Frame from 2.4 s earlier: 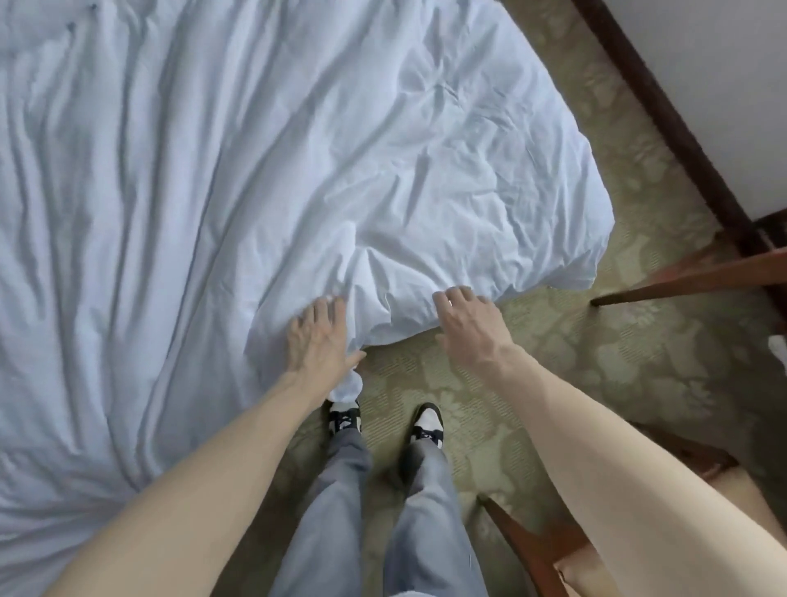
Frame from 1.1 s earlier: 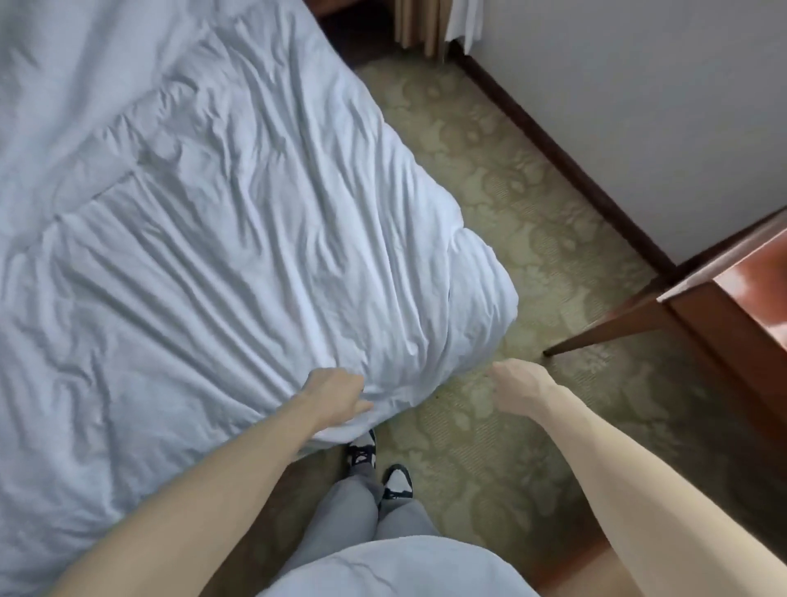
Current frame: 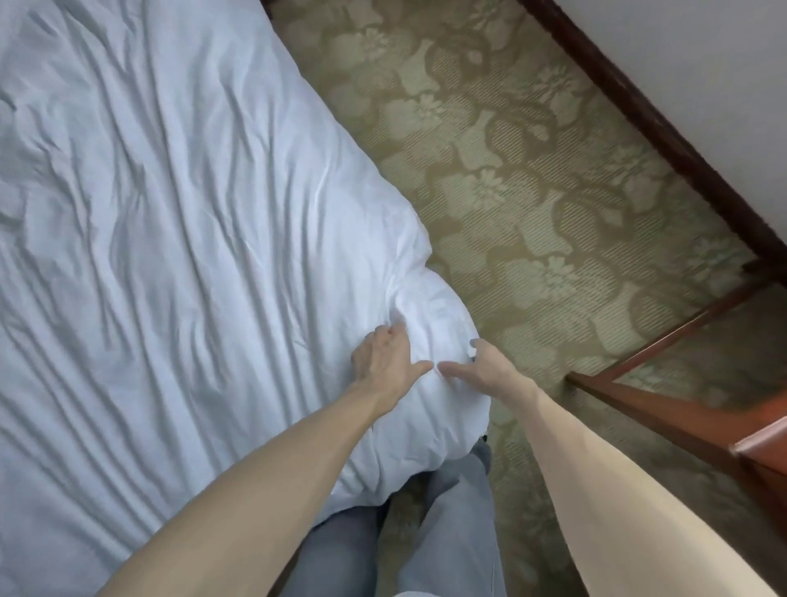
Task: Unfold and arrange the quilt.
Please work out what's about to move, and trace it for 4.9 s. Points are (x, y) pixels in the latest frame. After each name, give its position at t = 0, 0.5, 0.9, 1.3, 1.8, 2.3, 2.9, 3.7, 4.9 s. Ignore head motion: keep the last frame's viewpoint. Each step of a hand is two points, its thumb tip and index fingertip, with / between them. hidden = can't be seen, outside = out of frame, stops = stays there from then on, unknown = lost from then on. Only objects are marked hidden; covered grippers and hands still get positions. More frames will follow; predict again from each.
white quilt: (197, 283) (217, 311) (148, 267) (148, 267) (148, 267) (148, 267) (148, 267) (148, 267) outside
left hand: (430, 358)/(395, 331) (468, 396)/(475, 404) (345, 412)/(339, 410) outside outside outside outside outside outside
right hand: (437, 366)/(466, 365) (534, 435)/(553, 440) (522, 410)/(536, 390) (101, 511)/(123, 458) outside outside outside outside outside

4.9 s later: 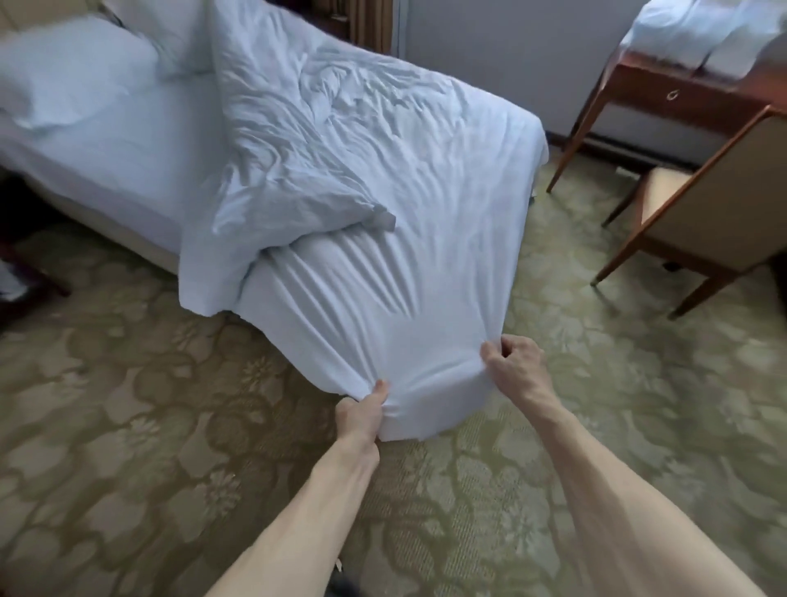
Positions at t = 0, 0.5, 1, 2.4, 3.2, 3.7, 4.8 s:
white quilt: (375, 197) (370, 199) (370, 199) (370, 199) (356, 173) (295, 156) (219, 102)
left hand: (385, 382)/(376, 399) (358, 555)/(355, 553) (307, 477)/(313, 473) (131, 170)/(135, 179) (123, 153)/(128, 159) (41, 85)/(44, 111) outside
right hand: (492, 348)/(501, 366) (512, 530)/(510, 546) (509, 462)/(497, 448) (243, 205)/(271, 199) (220, 177)/(248, 179) (45, 111)/(50, 114) outside/(1, 49)

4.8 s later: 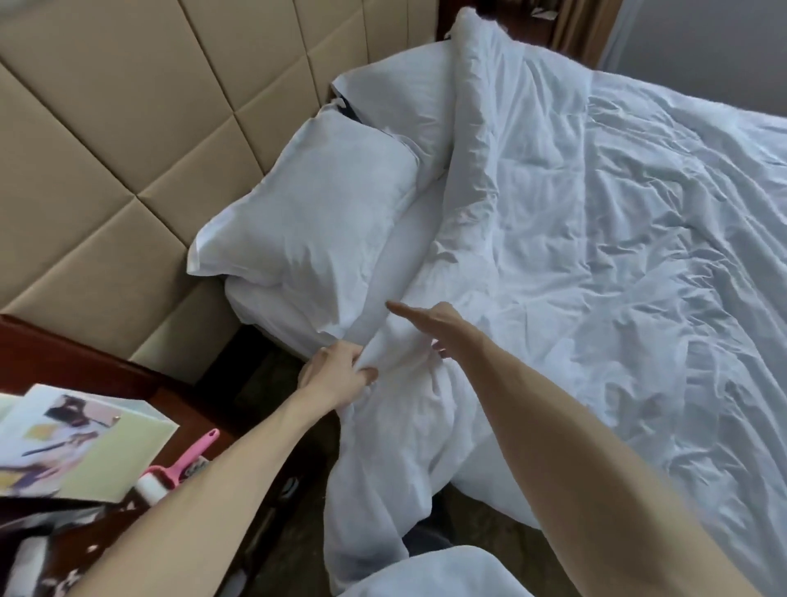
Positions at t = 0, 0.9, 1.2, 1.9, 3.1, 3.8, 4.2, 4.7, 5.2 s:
white quilt: (590, 271) (529, 221) (557, 234) (557, 234) (462, 197) (434, 225) (404, 192) (442, 175) (544, 294)
left hand: (376, 371)/(367, 378) (208, 285)/(212, 288) (280, 284)/(279, 287) (369, 241)/(354, 234) (319, 299)/(294, 294) (257, 281)/(258, 289) (219, 277)/(225, 281) (257, 226)/(249, 234) (373, 249)/(380, 236)
right hand: (388, 302)/(419, 325) (213, 217)/(218, 212) (326, 237)/(332, 234) (416, 230)/(434, 233) (348, 198)/(328, 181) (336, 204)/(335, 198) (278, 187)/(265, 186) (350, 194)/(347, 186) (445, 245)/(453, 234)

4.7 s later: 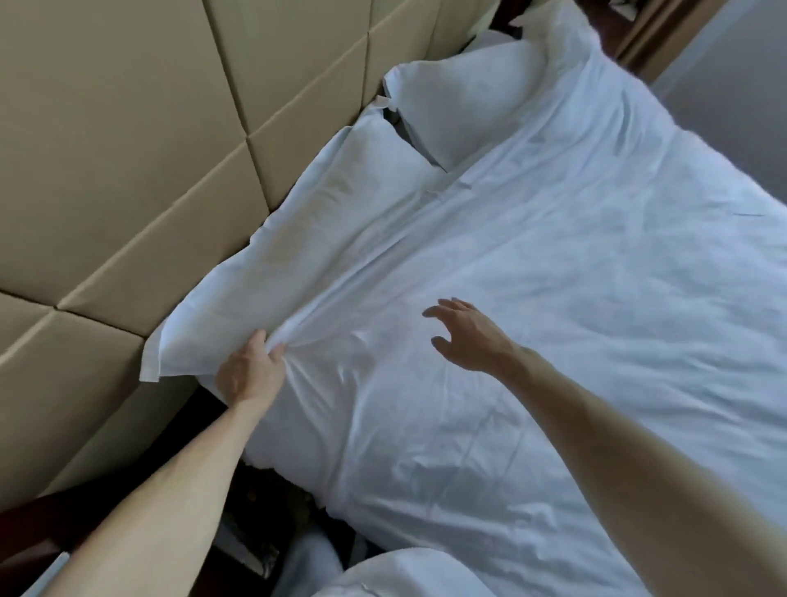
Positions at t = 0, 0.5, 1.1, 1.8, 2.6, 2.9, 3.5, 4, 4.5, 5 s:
white quilt: (553, 308) (541, 337) (541, 337) (786, 554) outside stops
left hand: (277, 343)/(264, 356) (447, 404)/(452, 373) (588, 526)/(577, 482) outside outside outside outside outside outside outside
right hand: (436, 336)/(426, 309) (571, 459)/(571, 425) outside outside outside outside outside outside outside outside

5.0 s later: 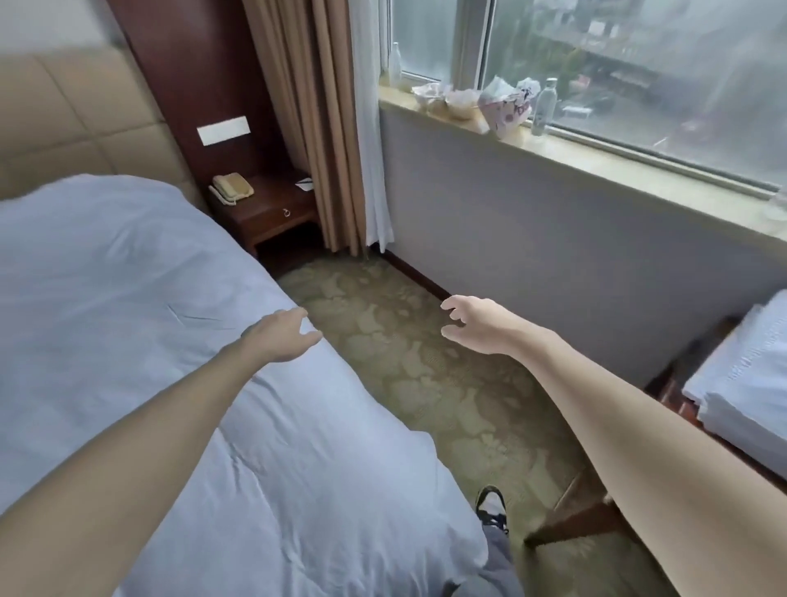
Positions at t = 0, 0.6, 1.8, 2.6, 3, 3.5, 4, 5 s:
white quilt: (172, 357) (172, 357) (172, 357) (172, 357) (67, 194) (56, 194) (113, 143) (133, 145)
left hand: (317, 330)/(301, 312) (329, 228)/(307, 228) (225, 138)/(212, 150) (136, 166)/(111, 178) (125, 184)/(97, 194) (126, 170)/(113, 197) (123, 119)/(135, 147) (161, 143)/(167, 152)
right hand: (447, 327)/(443, 305) (415, 182)/(404, 180) (281, 114)/(274, 115) (171, 140)/(168, 143) (136, 168)/(132, 170) (138, 170)/(145, 173) (145, 119)/(150, 115) (186, 128)/(181, 134)

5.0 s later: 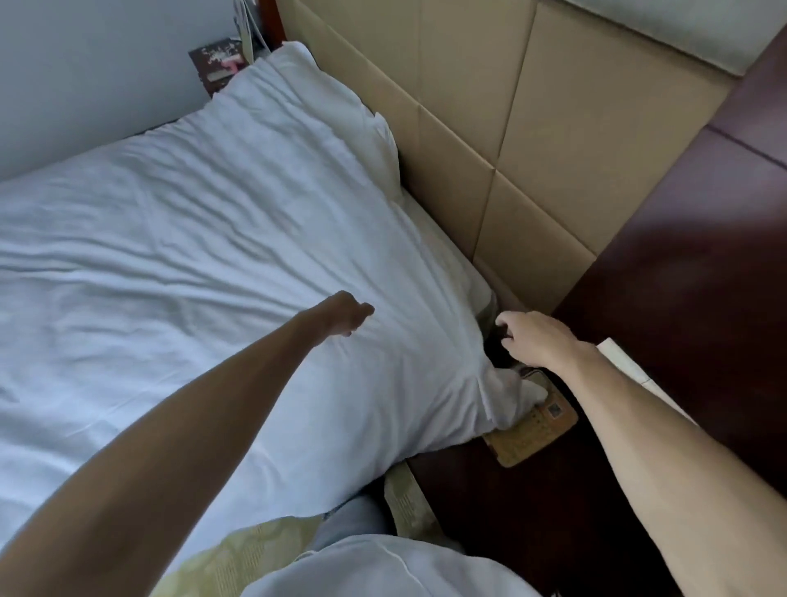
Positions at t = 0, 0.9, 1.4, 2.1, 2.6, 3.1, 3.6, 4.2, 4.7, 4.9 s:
white quilt: (209, 295) (314, 290) (339, 291) (334, 292) (228, 271) (228, 271) (197, 211) (249, 194) (240, 201) (229, 200)
left hand: (369, 313)/(361, 327) (407, 350)/(429, 341) (404, 342)/(427, 347) (418, 351)/(422, 348) (374, 295)/(370, 285) (276, 216)/(271, 206) (289, 177)/(292, 168) (357, 200)/(378, 175) (326, 217)/(335, 213) (320, 222)/(332, 210)
right hand: (507, 337)/(498, 326) (441, 363)/(460, 373) (426, 376)/(437, 355) (464, 363)/(467, 363) (442, 291)/(451, 283) (359, 205)/(372, 196) (353, 193)/(370, 185) (387, 220)/(403, 210) (351, 231)/(346, 236) (377, 233)/(379, 231)

